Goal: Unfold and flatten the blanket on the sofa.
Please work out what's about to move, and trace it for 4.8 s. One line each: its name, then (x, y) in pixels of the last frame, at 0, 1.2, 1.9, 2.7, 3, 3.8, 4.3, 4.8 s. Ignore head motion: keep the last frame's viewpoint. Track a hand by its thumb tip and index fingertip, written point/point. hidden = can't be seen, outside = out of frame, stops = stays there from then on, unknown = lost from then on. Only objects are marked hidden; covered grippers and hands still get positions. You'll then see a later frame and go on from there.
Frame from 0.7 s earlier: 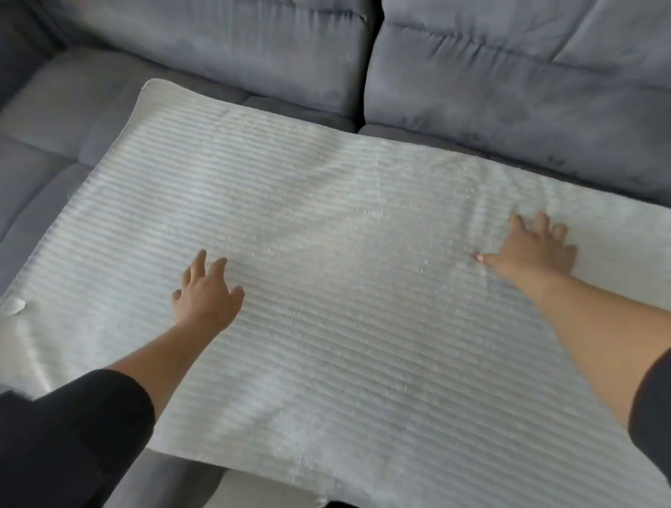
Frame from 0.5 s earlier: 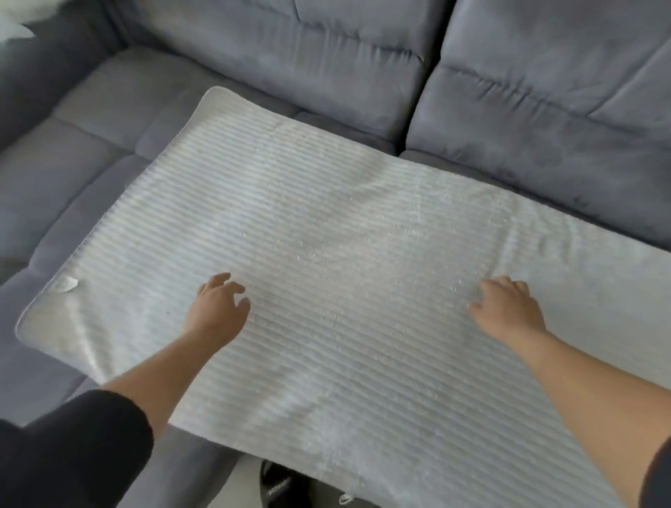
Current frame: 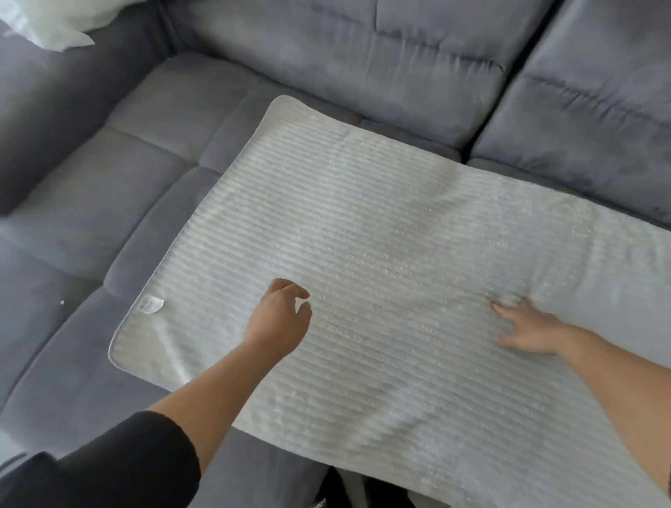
light grey ribbed blanket: (461, 314) (433, 302) (426, 297) (394, 292) (395, 274) (395, 265) (390, 264) (398, 278)
left hand: (306, 298)/(306, 292) (394, 140)/(381, 146) (400, 127)/(388, 123) (215, 209)/(206, 224) (194, 203)/(194, 218) (207, 205)/(206, 218) (177, 208)/(167, 217) (131, 304)/(135, 315)
right hand: (494, 338)/(495, 300) (510, 177)/(516, 183) (512, 175)/(508, 169) (294, 115)/(297, 120) (301, 77)/(297, 79) (256, 121)/(275, 101) (226, 187)/(230, 178) (224, 244)/(230, 226)

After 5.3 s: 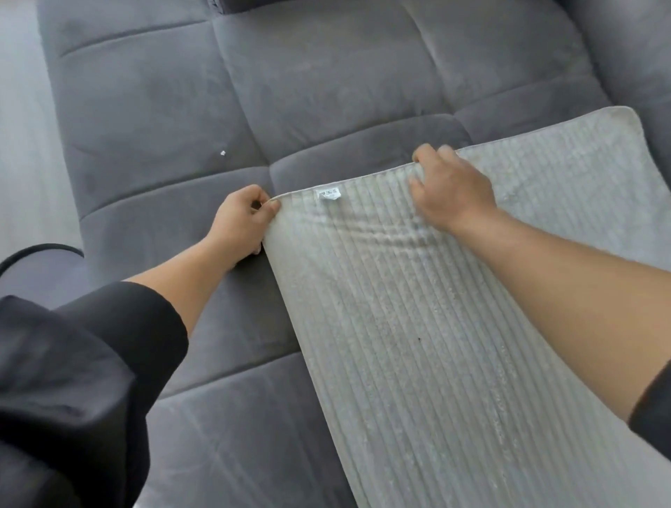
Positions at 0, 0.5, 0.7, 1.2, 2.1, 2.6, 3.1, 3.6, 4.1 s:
light grey ribbed blanket: (535, 408) (524, 407) (553, 371) (593, 494) (593, 494) (593, 494) outside outside outside
left hand: (276, 199)/(267, 213) (278, 201)/(267, 212) (273, 208)/(260, 200) (402, 278)/(389, 225) outside outside outside outside outside
right hand: (417, 173)/(423, 163) (412, 165)/(409, 158) (382, 193)/(409, 162) (425, 337)/(457, 304) outside outside outside outside outside

